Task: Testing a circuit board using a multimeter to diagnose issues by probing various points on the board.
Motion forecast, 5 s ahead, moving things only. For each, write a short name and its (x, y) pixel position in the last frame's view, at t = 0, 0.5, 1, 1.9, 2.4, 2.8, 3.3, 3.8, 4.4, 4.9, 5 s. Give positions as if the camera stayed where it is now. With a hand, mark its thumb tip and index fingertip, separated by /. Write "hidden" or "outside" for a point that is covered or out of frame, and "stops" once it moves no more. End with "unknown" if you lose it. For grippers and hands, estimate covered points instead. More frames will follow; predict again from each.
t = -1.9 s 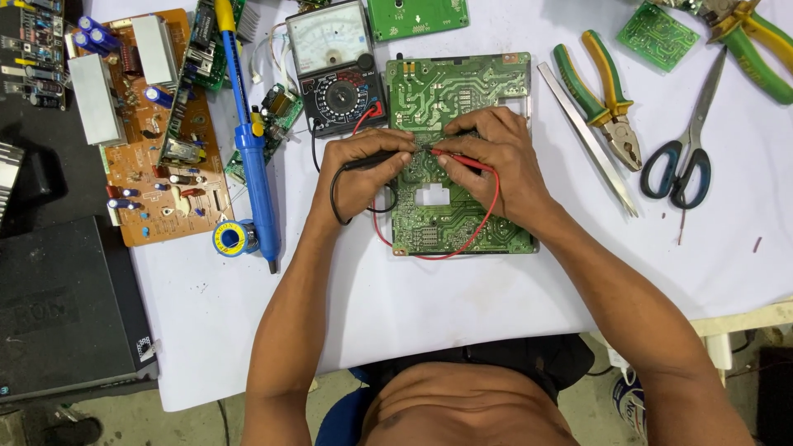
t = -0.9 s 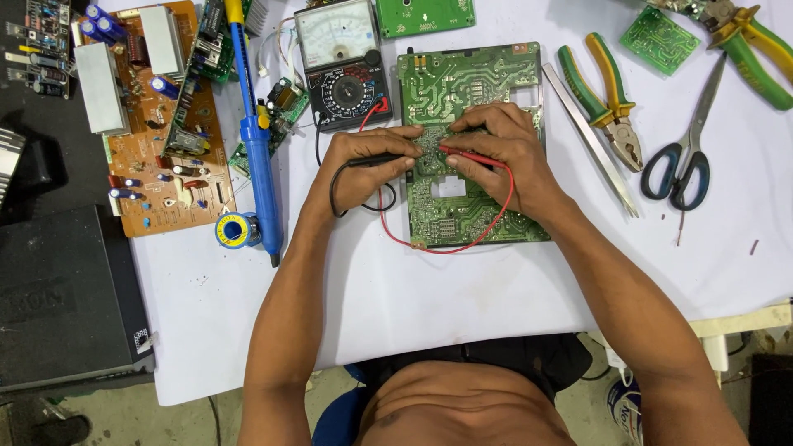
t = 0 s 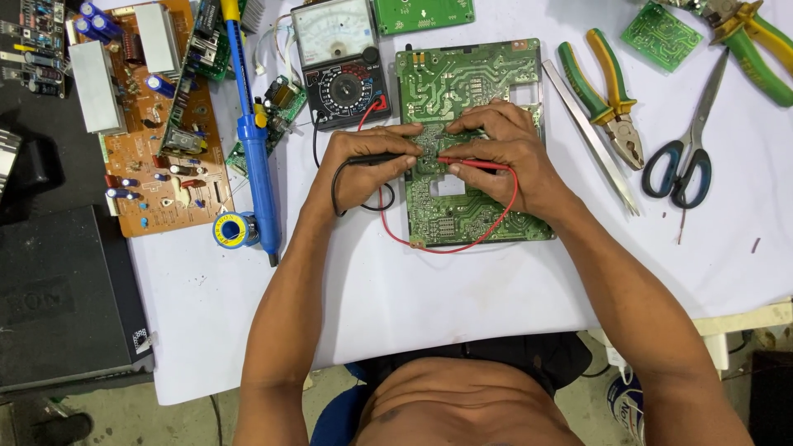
black multimeter probe: (377, 159) (377, 153) (375, 150) (365, 142) (370, 143) (375, 143) (374, 143) (374, 145) (381, 146) (388, 145) (388, 147)
red multimeter probe: (472, 162) (472, 156) (473, 150) (462, 147) (463, 148) (462, 147) (465, 146) (468, 140) stops
left hand: (415, 160)/(419, 155) (415, 153)/(417, 148) (414, 154)/(415, 141) (401, 141)/(401, 135) (407, 142)/(407, 133) (413, 142)/(410, 130) (412, 140)/(411, 128) (415, 144)/(412, 135) (416, 141)/(414, 129) stops
right hand: (449, 167)/(445, 155) (448, 160)/(443, 145) (450, 154)/(447, 139) (437, 153)/(433, 141) (439, 151)/(433, 136) (440, 151)/(433, 137) (442, 149)/(439, 139) (445, 141)/(440, 126) (446, 141)/(444, 129) stops

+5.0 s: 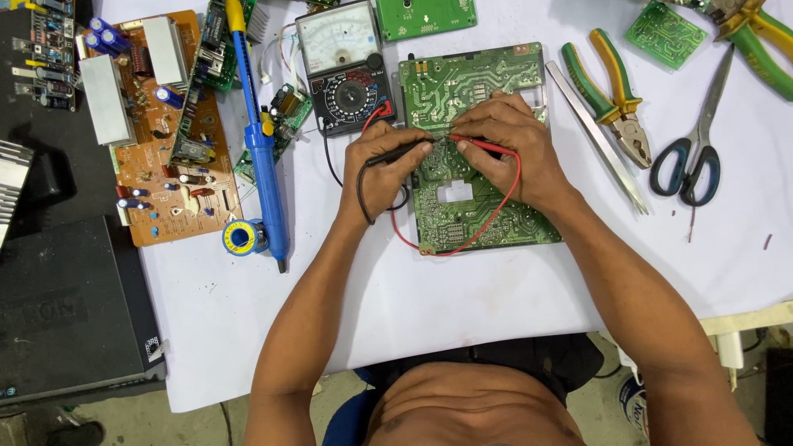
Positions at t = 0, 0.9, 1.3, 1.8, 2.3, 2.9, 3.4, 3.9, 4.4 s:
black multimeter probe: (395, 152) (375, 149) (376, 146) (368, 149) (366, 144) (366, 142) (361, 140) stops
red multimeter probe: (481, 144) (474, 149) (473, 145) (471, 142) stops
left hand: (428, 146)/(423, 132) (412, 147)/(413, 138) (414, 144)/(414, 134) (408, 150)/(409, 143) (404, 142)/(405, 138) (406, 139)/(406, 135) (397, 134)/(400, 132) stops
right hand: (457, 146)/(454, 135) (452, 153)/(446, 142) (448, 149)/(443, 134) (445, 148)/(443, 137) (439, 148)/(437, 136) (443, 151)/(441, 141) (442, 150)/(439, 136) (439, 150)/(437, 138) (443, 145)/(442, 131)

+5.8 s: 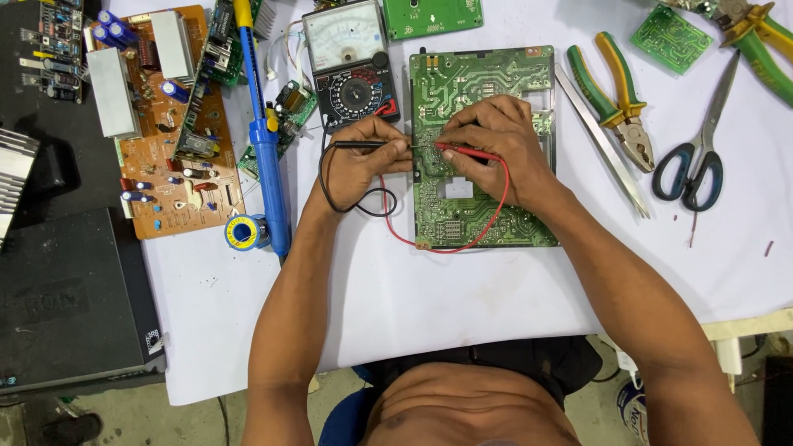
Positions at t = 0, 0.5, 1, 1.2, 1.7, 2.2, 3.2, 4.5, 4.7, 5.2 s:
black multimeter probe: (367, 145) (369, 140) (366, 139) (366, 143) (375, 146) (378, 149) (381, 155) (380, 146) stops
red multimeter probe: (467, 150) (468, 151) (467, 149) (467, 149) (475, 152) (483, 163) (474, 156) (480, 149) stops
left hand: (405, 144)/(406, 142) (405, 136)/(406, 134) (403, 134)/(406, 133) (402, 139)/(404, 139) (415, 144)/(413, 139) (419, 150)/(418, 146) (421, 163)/(422, 151) (421, 151)/(421, 142) (421, 144)/(419, 134) (425, 142)/(422, 134)
right hand: (442, 154)/(440, 142) (443, 157)/(440, 145) (442, 154)/(436, 139) (443, 154)/(437, 142) (449, 158)/(443, 147) (456, 172)/(451, 161) (451, 163)/(445, 150) (455, 156)/(451, 141) stops

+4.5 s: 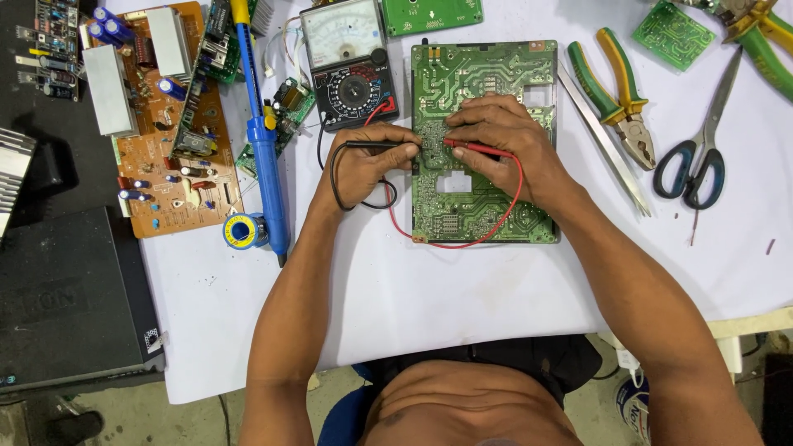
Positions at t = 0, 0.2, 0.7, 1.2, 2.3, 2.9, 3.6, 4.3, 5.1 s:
black multimeter probe: (377, 145) (375, 142) (378, 141) (379, 143) (373, 136) (369, 136) (367, 132) (367, 134) (376, 141)
red multimeter probe: (477, 147) (480, 154) (479, 150) (474, 144) (476, 143) (468, 137) (463, 136) (458, 160) (476, 164)
left hand: (419, 150)/(418, 140) (418, 142)/(416, 132) (422, 141)/(419, 133) (421, 141)/(419, 131) (412, 132)/(412, 124) (410, 133)/(412, 126) (406, 129)/(409, 127) (407, 134)/(409, 128) (417, 148)/(417, 141)
right hand: (452, 154)/(449, 139) (453, 161)/(451, 148) (453, 157)/(450, 144) (450, 149)/(445, 131) (449, 148)/(445, 138) (444, 140)/(441, 128) (436, 140)/(432, 127) (437, 155)/(428, 140) (452, 169)/(449, 158)

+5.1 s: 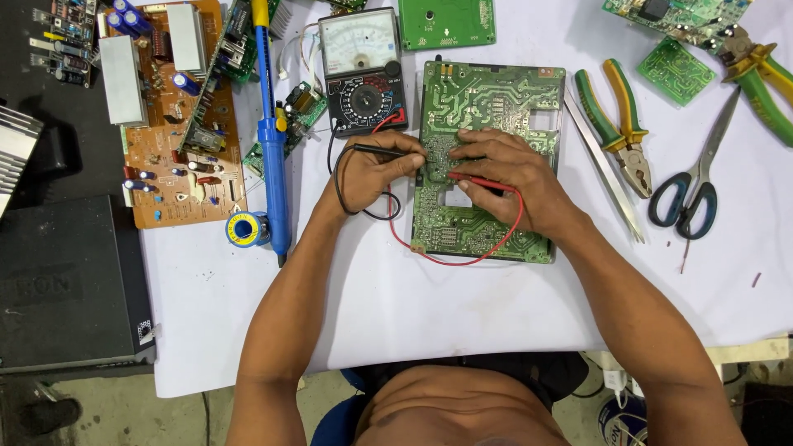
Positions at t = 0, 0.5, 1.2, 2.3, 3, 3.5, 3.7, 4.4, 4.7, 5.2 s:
large green circuit board: (488, 161) (488, 161) (489, 157) (496, 151) (505, 155) (500, 144) stops
black multimeter probe: (384, 151) (386, 157) (383, 156) (383, 161) (386, 167) (381, 160) (379, 164) (381, 163) (375, 164) (375, 162)
red multimeter probe: (481, 181) (481, 174) (478, 179) (476, 186) (470, 205) (477, 191) (478, 191) (473, 199) (473, 198) (467, 192)
left hand: (423, 161)/(425, 154) (426, 166)/(426, 158) (422, 170)/(422, 165) (419, 177)/(422, 170) (424, 179)/(426, 175) (420, 171)/(422, 170) (417, 174)/(420, 172) stops
right hand: (457, 184)/(455, 173) (458, 176)/(453, 160) (457, 182)/(450, 171) (455, 190)/(450, 177) (452, 202)/(447, 183) (455, 189)/(449, 175) (455, 191)/(452, 177) (449, 200)/(442, 187) (449, 198)/(444, 186) (446, 193)/(440, 179)

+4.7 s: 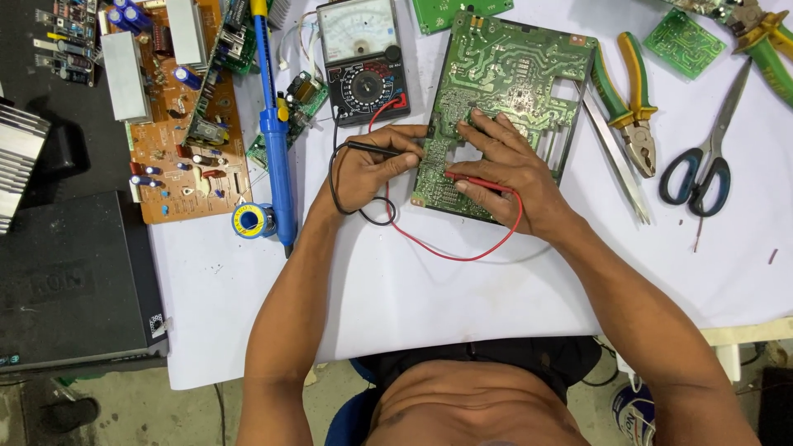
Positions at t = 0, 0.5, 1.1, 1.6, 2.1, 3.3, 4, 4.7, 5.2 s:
red multimeter probe: (478, 181) (471, 175) (484, 173) (475, 173) (478, 166) (477, 171) (479, 168) (475, 166) (467, 168)
right hand: (453, 182)/(448, 169) (450, 177)/(444, 163) (462, 174)/(455, 160) (451, 173)/(446, 158) (458, 165)/(450, 149) (456, 174)/(449, 159) (457, 170)/(451, 154) (453, 166)/(447, 151) (443, 168)/(439, 153)

